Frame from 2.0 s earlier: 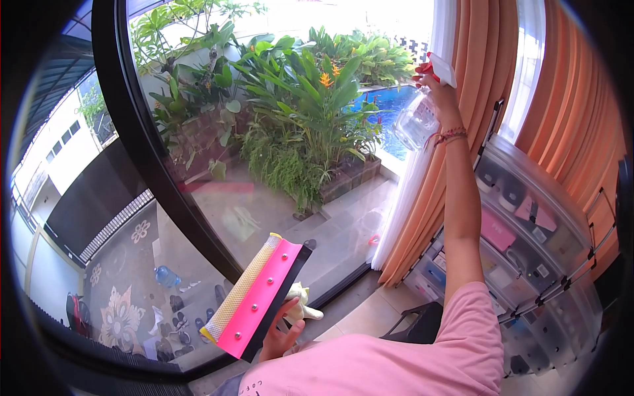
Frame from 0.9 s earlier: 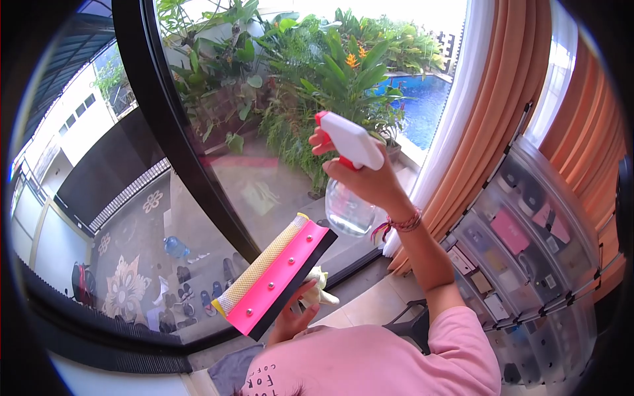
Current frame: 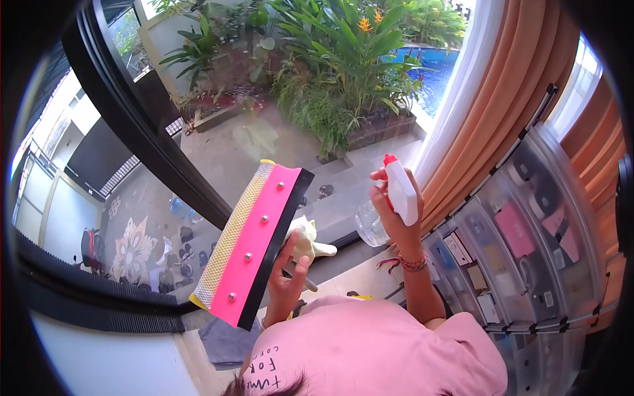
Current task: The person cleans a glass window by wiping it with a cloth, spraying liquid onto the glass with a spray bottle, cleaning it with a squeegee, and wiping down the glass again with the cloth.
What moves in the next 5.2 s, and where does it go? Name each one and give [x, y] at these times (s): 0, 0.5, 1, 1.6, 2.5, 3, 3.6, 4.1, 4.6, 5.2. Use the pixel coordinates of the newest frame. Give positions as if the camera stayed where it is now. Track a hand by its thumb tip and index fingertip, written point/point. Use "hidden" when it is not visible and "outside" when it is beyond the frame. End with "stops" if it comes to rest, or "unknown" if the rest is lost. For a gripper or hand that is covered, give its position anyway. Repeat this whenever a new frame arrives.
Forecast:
pink squeegee: [256, 246] [344, 218] [373, 209] [352, 193] [345, 175] [401, 119] [424, 74] [406, 74] [452, 3] outside
clear spray bottle with white and red trigger: [388, 206] [431, 234] [409, 259] [376, 252] [392, 251] [367, 231] [392, 240] [376, 234] [379, 239] [383, 242]
light green cloth: [306, 241] [388, 224] [400, 218] [414, 211] [398, 201] [372, 195] [395, 209] [379, 204] [383, 208] [387, 210]
left hand: [306, 260]/[297, 233] [395, 251]/[375, 215] [413, 278]/[406, 249] [396, 267]/[379, 240] [413, 270]/[402, 236] [388, 245]/[363, 206] [412, 256]/[400, 225] [400, 252]/[377, 209] [399, 259]/[378, 205] [403, 261]/[396, 231]
right hand: [377, 189]/[382, 170] [412, 239]/[408, 213] [413, 293]/[417, 238] [408, 221]/[420, 213] [396, 238]/[378, 229] [412, 216]/[401, 196] [396, 151]/[410, 136] [385, 151]/[402, 136] [421, 82]/[436, 71] [438, 36]/[444, 16]

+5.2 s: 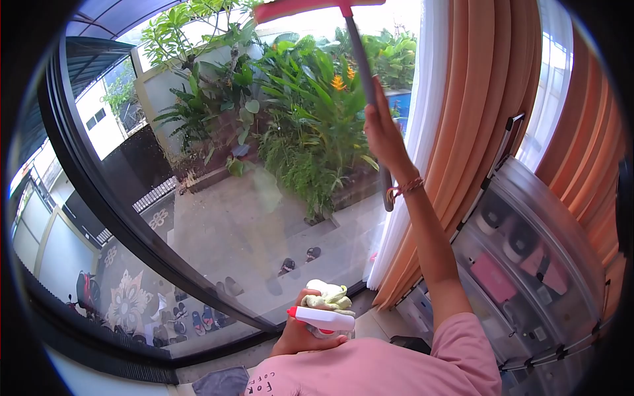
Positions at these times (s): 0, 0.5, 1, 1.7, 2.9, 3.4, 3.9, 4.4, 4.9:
pink squeegee: [342, 10] [278, 94] [160, 219] [156, 224] [223, 252] [331, 245] [334, 180] [351, 44] [157, 115]
clear spray bottle with white and red trigger: [324, 323] [310, 326] [316, 324] [306, 320] [317, 323] [313, 325] [325, 326] [325, 327] [340, 329]
light green cloth: [327, 295] [304, 299] [306, 300] [296, 300] [302, 301] [304, 302] [319, 300] [318, 301] [329, 301]
left hand: [345, 339]/[336, 313] [332, 342]/[318, 317] [335, 341]/[321, 312] [329, 335]/[313, 309] [335, 330]/[312, 303] [335, 332]/[305, 303] [345, 333]/[318, 302] [347, 336]/[319, 303] [328, 316]/[337, 303]
right hand: [369, 112]/[377, 86] [378, 121]/[381, 107] [257, 182]/[273, 161] [249, 196]/[264, 176] [306, 235]/[315, 224] [349, 286]/[356, 286] [335, 243]/[336, 254] [341, 140]/[336, 155] [249, 182]/[265, 176]

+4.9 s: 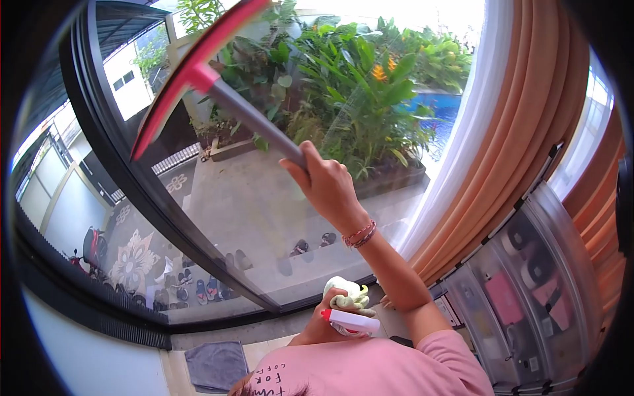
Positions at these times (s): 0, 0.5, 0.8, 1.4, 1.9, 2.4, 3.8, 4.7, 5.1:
pink squeegee: [196, 73] [300, 213] [241, 259] [236, 242] [200, 278] [206, 272] [203, 302] [268, 289] [202, 276]
clear spray bottle with white and red trigger: [352, 325] [323, 324] [327, 327] [307, 328] [290, 331] [295, 320] [294, 334] [311, 318] [255, 315]
light green cloth: [346, 294] [307, 294] [322, 301] [304, 307] [297, 307] [318, 280] [315, 318] [335, 331] [330, 283]
left hand: [344, 309]/[352, 298] [340, 334]/[323, 303] [343, 334]/[323, 302] [321, 340]/[314, 317] [307, 342]/[297, 308] [313, 329]/[308, 308] [304, 337]/[291, 321] [307, 320]/[297, 305] [267, 318]/[245, 296]
right hand: [290, 160]/[308, 156] [358, 238]/[369, 231] [315, 260]/[326, 251] [310, 286]/[312, 275] [304, 302]/[290, 287] [333, 271]/[323, 267] [293, 318]/[282, 303] [297, 315]/[289, 297] [337, 275]/[334, 254]

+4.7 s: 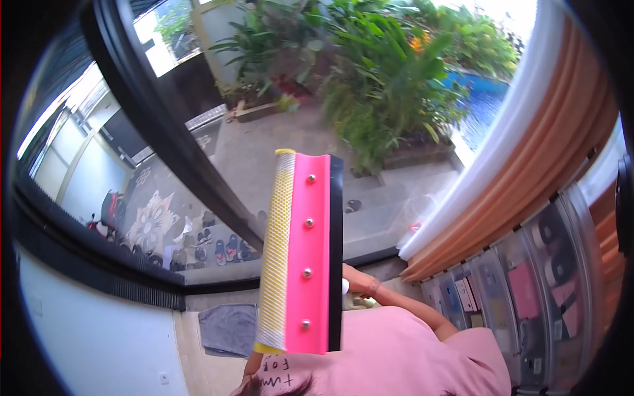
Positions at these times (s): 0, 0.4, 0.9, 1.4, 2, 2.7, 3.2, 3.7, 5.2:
pink squeegee: [301, 252] [228, 236] [232, 246] [244, 240] [272, 230] [295, 227] [293, 231] hidden [247, 286]
clear spray bottle with white and red trigger: [345, 287] [283, 280] [290, 292] [313, 279] [331, 269] [343, 269] [336, 273] hidden [299, 301]
light green cloth: [362, 302] [366, 251] [530, 84] [447, 47] [494, 21] [457, 11] outside [260, 68] [265, 180]
left hand: [340, 289]/[330, 271] [295, 284]/[274, 258] [298, 297]/[273, 269] [325, 281]/[297, 259] [330, 274]/[310, 249] [348, 274]/[336, 259] [338, 284]/[326, 270] unknown
right hand: [324, 282]/[318, 262] [374, 242]/[372, 219] [538, 60]/[544, 53] [442, 64]/[440, 40] [497, 5]/outside outside outside [243, 81]/[223, 73] [252, 198]/[228, 195]

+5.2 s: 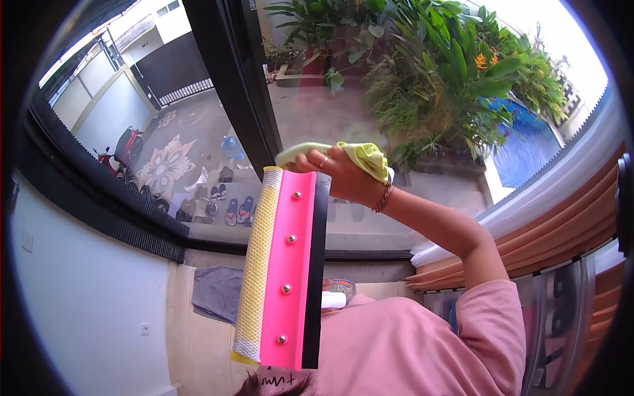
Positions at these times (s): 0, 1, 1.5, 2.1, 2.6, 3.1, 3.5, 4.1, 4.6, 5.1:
pink squeegee: [283, 267] [315, 251] [343, 247] [336, 239] [349, 245] [312, 275] [278, 277] [253, 285] [250, 291] [293, 264]
clear spray bottle with white and red trigger: [337, 295] [362, 291] [381, 289] [379, 283] [391, 288] [372, 301] [341, 303] [311, 311] [310, 311] [346, 300]
light green cloth: [342, 158] [421, 92] [536, 151] [430, 180] [493, 184] [410, 196] [390, 189] [348, 122] [332, 218] [459, 197]
left hand: [314, 313]/[302, 299] [362, 295]/[353, 278] [373, 281]/[364, 265] [383, 292]/[378, 274] [392, 294]/[388, 278] [377, 306]/[369, 292] [347, 309]/[338, 296] [315, 315]/[305, 303] [316, 314]/[305, 303] [349, 306]/[343, 292]
right hand: [319, 173]/[294, 164] [408, 96]/[408, 75] [547, 141]/[557, 138] [418, 185]/[426, 177] [499, 184]/[510, 176] [399, 204]/[393, 197] [377, 194]/[368, 187] [329, 133]/[317, 115] [314, 225]/[303, 216] [455, 195]/[461, 184]

